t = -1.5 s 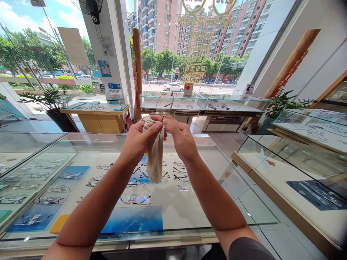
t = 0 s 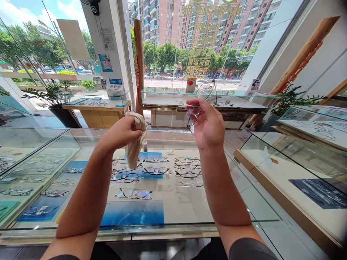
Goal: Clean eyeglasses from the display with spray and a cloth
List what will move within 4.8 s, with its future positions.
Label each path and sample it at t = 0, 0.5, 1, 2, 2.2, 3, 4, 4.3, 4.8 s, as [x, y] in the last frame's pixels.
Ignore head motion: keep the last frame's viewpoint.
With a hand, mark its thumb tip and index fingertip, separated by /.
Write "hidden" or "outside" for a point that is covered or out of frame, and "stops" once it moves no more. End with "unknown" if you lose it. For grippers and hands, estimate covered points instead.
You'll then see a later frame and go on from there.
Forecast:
beige cleaning cloth: [136, 139] [132, 151] [146, 144] [157, 135] [157, 132] [155, 127] [142, 118] [130, 123] [139, 132]
thin metal-framed eyeglasses: [196, 112] [192, 112] [186, 117] [175, 121] [175, 121] [169, 119] [175, 120] [170, 124] [172, 137]
left hand: [142, 134]/[140, 134] [142, 130]/[134, 114] [144, 120]/[140, 111] [154, 125]/[148, 111] [157, 129]/[150, 110] [160, 132]/[154, 106] [140, 116]/[141, 120] [144, 108]/[140, 128] [168, 146]/[164, 119]
right hand: [200, 100]/[190, 103] [194, 101]/[185, 105] [187, 104]/[179, 111] [173, 107]/[173, 115] [176, 106]/[176, 115] [172, 111]/[166, 125] [179, 116]/[177, 132] [181, 118]/[183, 137] [174, 138]/[183, 151]

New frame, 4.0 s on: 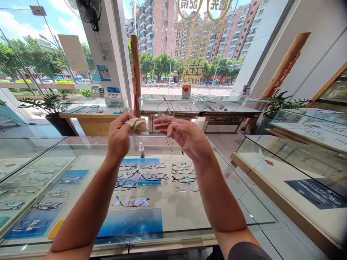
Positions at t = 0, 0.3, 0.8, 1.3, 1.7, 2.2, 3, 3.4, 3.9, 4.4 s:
beige cleaning cloth: [137, 126] [126, 130] [134, 139] [128, 137] [117, 131] [118, 131] [118, 126] stops
thin metal-framed eyeglasses: [167, 127] [163, 131] [165, 143] [163, 138] [159, 122] [157, 118] [159, 114] [157, 113] [155, 111] [155, 109]
left hand: [136, 124]/[137, 127] [139, 117]/[135, 135] [162, 152]/[157, 127] [159, 145]/[150, 127] [147, 127]/[135, 112] [149, 125]/[135, 107] [146, 121]/[133, 108] [146, 120]/[131, 107] [141, 118]/[128, 107] [142, 117]/[130, 107]
right hand: [171, 123]/[170, 138] [173, 125]/[175, 143] [167, 144]/[176, 156] [181, 121]/[170, 130] [167, 133]/[174, 109] [167, 129]/[174, 112] [170, 124]/[177, 109] [169, 122]/[178, 109] [171, 120]/[177, 108] [174, 119]/[179, 106]

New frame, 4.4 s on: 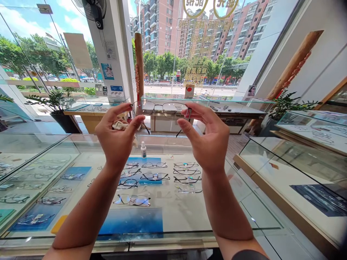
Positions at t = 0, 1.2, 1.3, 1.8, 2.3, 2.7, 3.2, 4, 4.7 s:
beige cleaning cloth: [120, 123] [124, 125] [123, 126] [122, 126] [121, 128] [122, 127] [124, 126] [126, 130] [127, 129]
left hand: [145, 116]/[134, 106] [148, 116]/[137, 108] [148, 116]/[138, 108] [147, 116]/[132, 110] [147, 120]/[131, 111] [149, 120]/[131, 109] [148, 116]/[130, 102] [150, 118]/[125, 106] [152, 119]/[128, 106]
right hand: [179, 119]/[183, 105] [183, 120]/[187, 107] [182, 119]/[187, 107] [183, 119]/[184, 106] [180, 120]/[179, 108] [176, 119]/[178, 108] [177, 120]/[179, 105] [173, 120]/[175, 103] [170, 121]/[171, 108]

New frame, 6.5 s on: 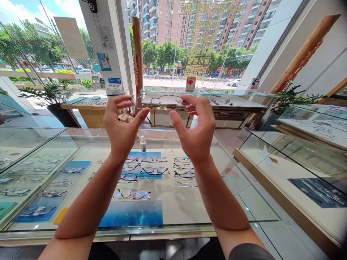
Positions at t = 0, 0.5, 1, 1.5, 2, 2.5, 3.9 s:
beige cleaning cloth: [125, 117] [124, 120] [122, 120] [126, 122] [130, 123] [129, 122] [150, 135]
thin metal-framed eyeglasses: [156, 101] [154, 100] [153, 101] [158, 103] [160, 106] [158, 104] [167, 118]
left hand: [149, 109]/[132, 99] [149, 108]/[123, 98] [148, 107]/[122, 94] [152, 111]/[126, 98] [157, 114]/[130, 100] [155, 114]/[129, 98] [171, 122]/[161, 139]
right hand: [174, 113]/[177, 98] [178, 110]/[177, 96] [187, 105]/[181, 99] [188, 102]/[184, 101] [191, 101]/[189, 100] [185, 104]/[184, 103] [161, 115]/[168, 121]

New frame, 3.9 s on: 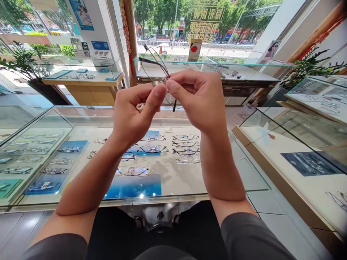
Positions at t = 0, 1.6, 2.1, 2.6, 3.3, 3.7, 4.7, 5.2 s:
beige cleaning cloth: [140, 108] hidden hidden hidden hidden hidden [134, 98] [142, 120]
thin metal-framed eyeglasses: [162, 74] [162, 149] [158, 158] [156, 159] [153, 157] stops
black-framed eyeglasses: [152, 149] [152, 149] [152, 149] [152, 149] [154, 147] [155, 142] [164, 94] [160, 115]
left hand: [168, 85]/[157, 114] [154, 148]/[154, 151] [152, 154]/[151, 156] [148, 156]/[147, 157] [151, 151]/[149, 147] [153, 142]/[152, 144] [159, 93]/[156, 101] [158, 116]/[155, 121]
right hand: [155, 79]/[166, 89] [246, 42]/[244, 86] [293, 23]/[254, 85] [286, 26]/[249, 88] [271, 33]/[242, 93] [291, 2]/[241, 83] [160, 96]/[165, 103] [167, 118]/[168, 122]

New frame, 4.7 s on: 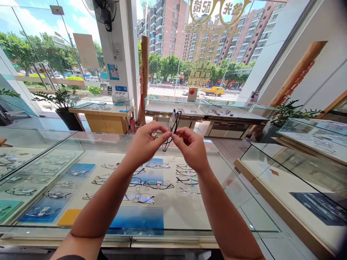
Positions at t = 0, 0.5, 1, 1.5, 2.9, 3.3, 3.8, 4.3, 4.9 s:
beige cleaning cloth: [155, 134] [154, 148] [152, 156] [151, 155] [138, 147] hidden hidden hidden hidden
black-framed eyeglasses: [172, 130] [168, 146] [162, 152] [170, 145] [185, 137] [186, 137] [187, 135] [187, 136] [181, 138]
left hand: [171, 133]/[168, 137] [166, 146]/[164, 150] [162, 152]/[160, 156] [161, 151]/[160, 154] [147, 140]/[148, 141] [151, 148]/[141, 140] [154, 151]/[149, 149] [150, 145]/[145, 141] [147, 145]/[149, 144]
right hand: [171, 134]/[174, 139] [174, 148]/[174, 151] [172, 149]/[182, 141] [176, 153]/[179, 140] [166, 152]/[166, 146] [168, 150]/[168, 145] [171, 148]/[171, 143] [170, 148]/[170, 143] [164, 153]/[164, 148]

